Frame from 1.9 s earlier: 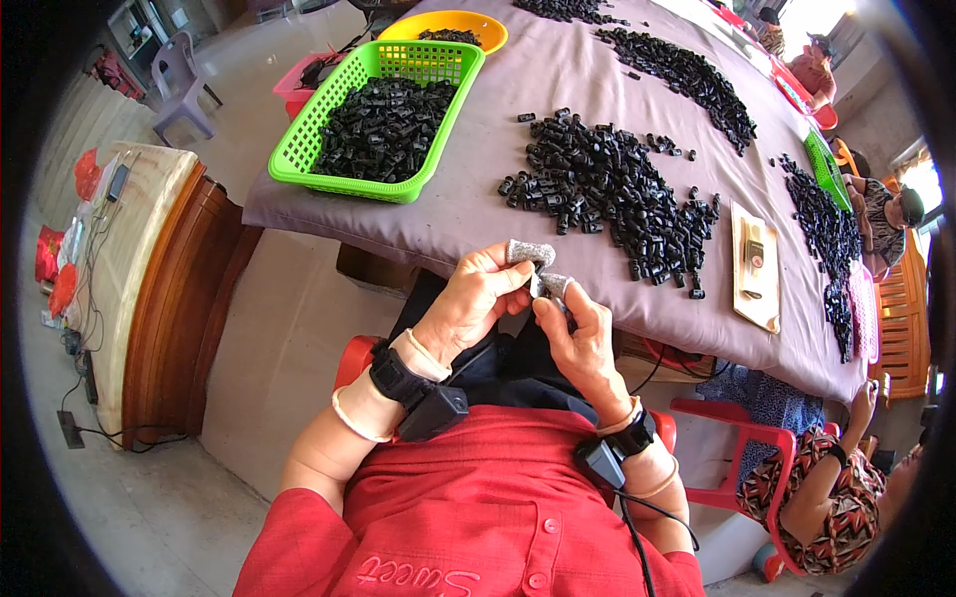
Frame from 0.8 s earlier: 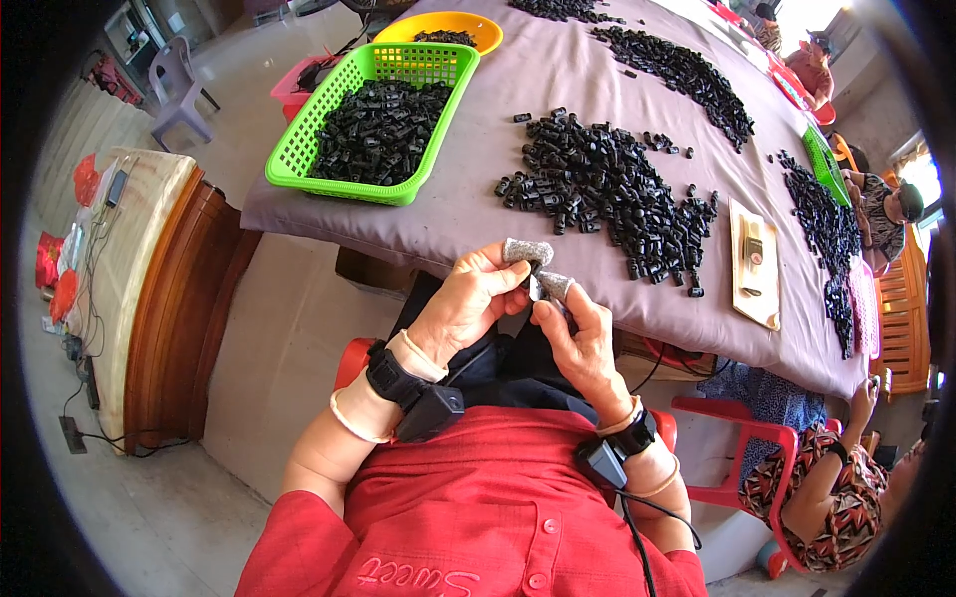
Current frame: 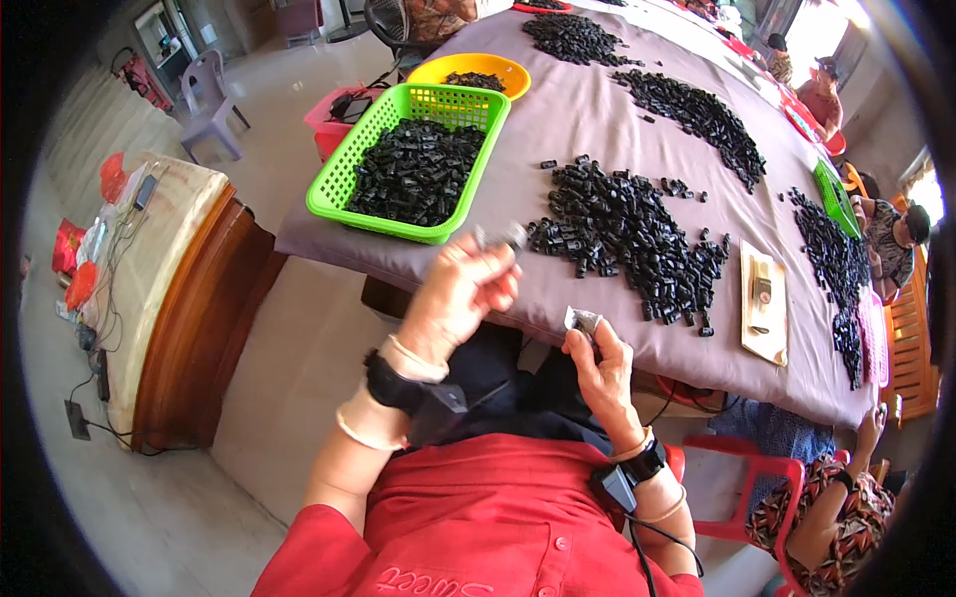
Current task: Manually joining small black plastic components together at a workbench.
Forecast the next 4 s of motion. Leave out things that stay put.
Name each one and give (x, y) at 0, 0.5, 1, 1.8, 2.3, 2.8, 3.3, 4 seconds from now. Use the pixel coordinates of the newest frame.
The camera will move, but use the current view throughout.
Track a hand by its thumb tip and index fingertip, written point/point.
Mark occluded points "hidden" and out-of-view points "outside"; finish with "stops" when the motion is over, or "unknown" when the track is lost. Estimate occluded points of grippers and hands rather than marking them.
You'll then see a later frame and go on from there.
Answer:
small metal blade tool: (574, 321) (581, 315) (584, 314) (594, 309) (595, 315) (588, 314) (584, 314) (575, 315)
left hand: (502, 245)/(514, 236) (496, 194)/(495, 177) (571, 248)/(579, 235) (573, 310)/(575, 285) (573, 314)/(574, 289) (574, 312)/(582, 287) (571, 302)/(584, 297) (559, 296)/(573, 283)
right hand: (573, 335)/(574, 328) (579, 329)/(579, 323) (581, 328)/(581, 320) (592, 323)/(586, 317) (594, 328)/(588, 315) (589, 329)/(584, 316) (585, 328)/(579, 315) (579, 331)/(576, 308)

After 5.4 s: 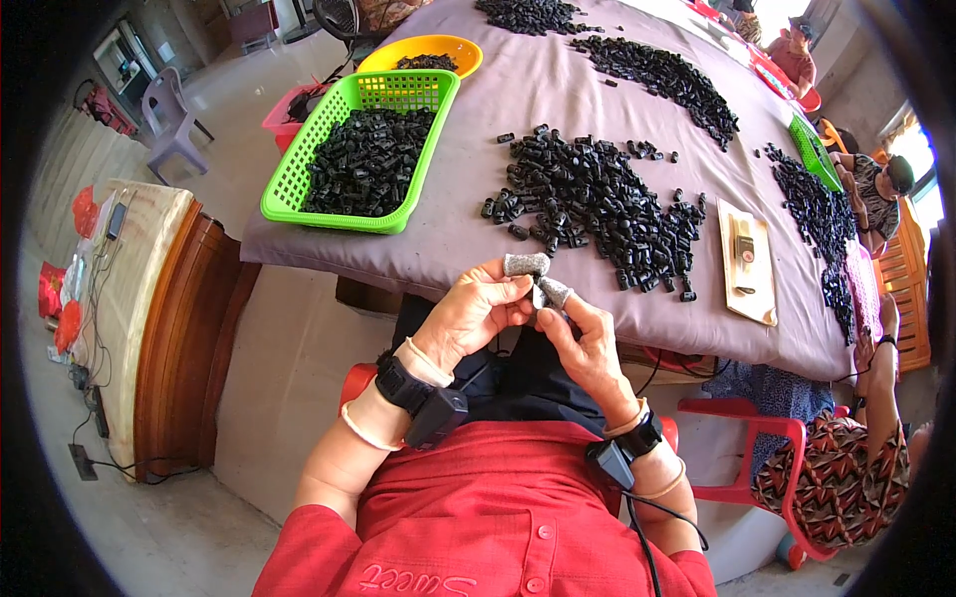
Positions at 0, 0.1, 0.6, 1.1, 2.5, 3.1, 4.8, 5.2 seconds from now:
small metal blade tool: (539, 297) (539, 297) (537, 298) (537, 299) (532, 300) (533, 299) (556, 284) (576, 273)
left hand: (525, 278)/(539, 264) (524, 279)/(539, 264) (524, 277)/(540, 265) (523, 277)/(536, 268) (522, 277)/(539, 268) (521, 276)/(536, 270) (471, 186)/(475, 167) (554, 249)/(546, 237)
right hand: (542, 314)/(540, 300) (542, 314)/(540, 300) (542, 313)/(538, 305) (539, 314)/(550, 324) (537, 316)/(540, 312) (537, 314)/(544, 317) (554, 302)/(555, 286) (573, 289)/(570, 278)

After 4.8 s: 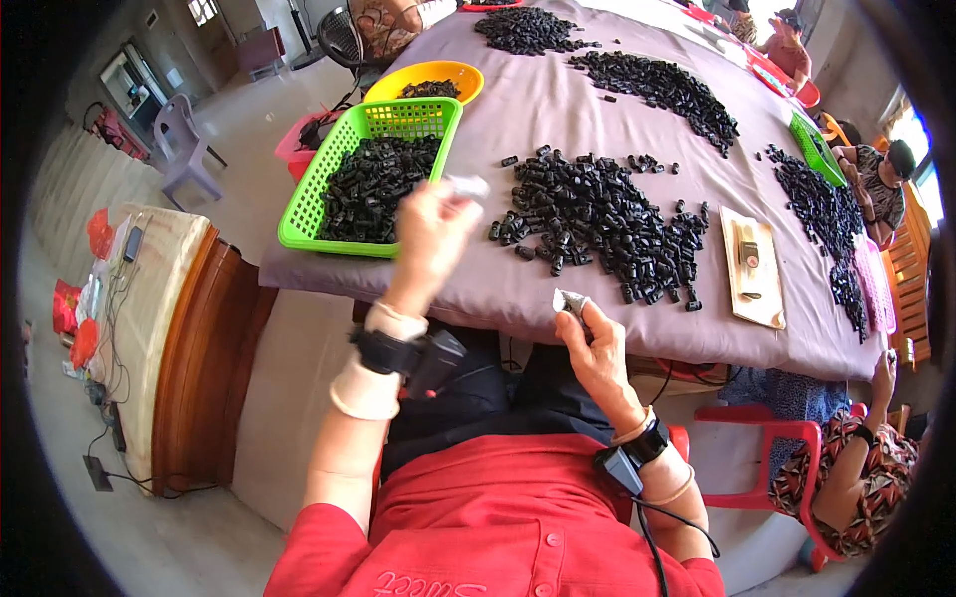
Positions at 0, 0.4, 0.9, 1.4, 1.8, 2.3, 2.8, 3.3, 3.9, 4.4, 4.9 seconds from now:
small metal blade tool: (562, 301) (580, 290) (589, 297) (592, 301) (591, 305) (593, 308) (586, 309) (577, 331) (555, 305) (550, 309) (548, 309)
small black plastic component: hidden hidden (558, 310) (560, 304) (555, 302) (555, 302) (561, 305) (563, 312) (539, 290) stops
left hand: (475, 211)/(478, 193) (560, 267)/(551, 256) (557, 313)/(551, 288) (558, 315)/(558, 289) (556, 304)/(563, 284) (557, 305)/(561, 284) (558, 313)/(563, 296) (560, 311)/(572, 293) (530, 277)/(549, 263) (533, 280)/(549, 269) (535, 282)/(550, 273)
right hand: (561, 318)/(561, 303) (578, 305)/(576, 295) (573, 309)/(580, 290) (567, 317)/(577, 283) (565, 319)/(574, 283) (567, 315)/(570, 285) (566, 315)/(564, 292) (576, 311)/(562, 301) (559, 325)/(551, 299) (555, 326)/(550, 298) (551, 328)/(547, 305)

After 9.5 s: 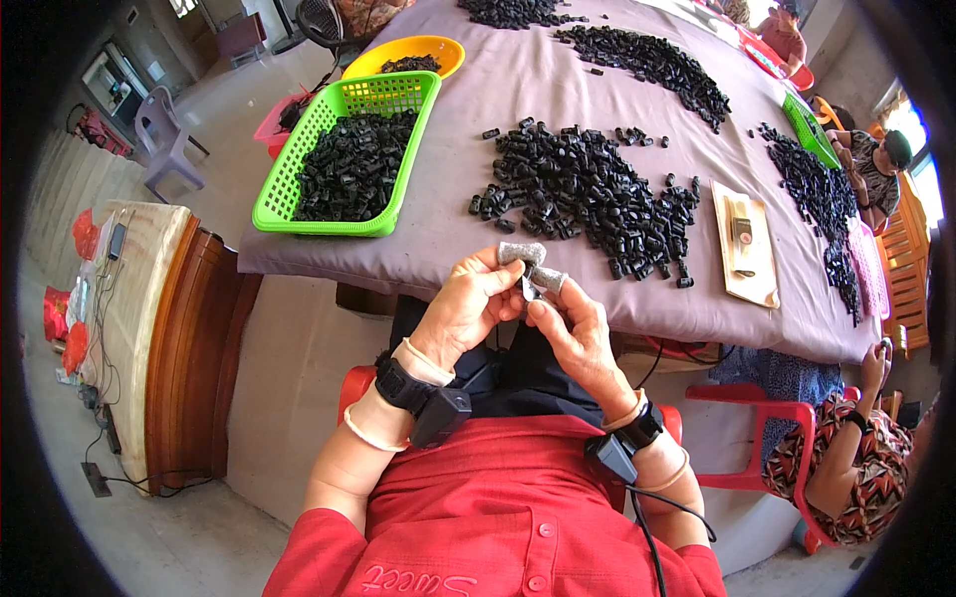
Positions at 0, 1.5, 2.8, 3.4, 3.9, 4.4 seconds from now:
small metal blade tool: (529, 288) (533, 288) (531, 289) (570, 285) stops
small black plastic component: hidden hidden (513, 223) (545, 285) (546, 283) (532, 278)
left hand: (517, 265)/(532, 255) (371, 188)/(372, 164) (505, 227)/(511, 211) (533, 279)/(543, 268) (540, 290)/(544, 273) (521, 274)/(531, 259)
right hand: (533, 306)/(532, 281) (535, 305)/(533, 296) (534, 304)/(533, 297) (549, 294)/(552, 274) stops

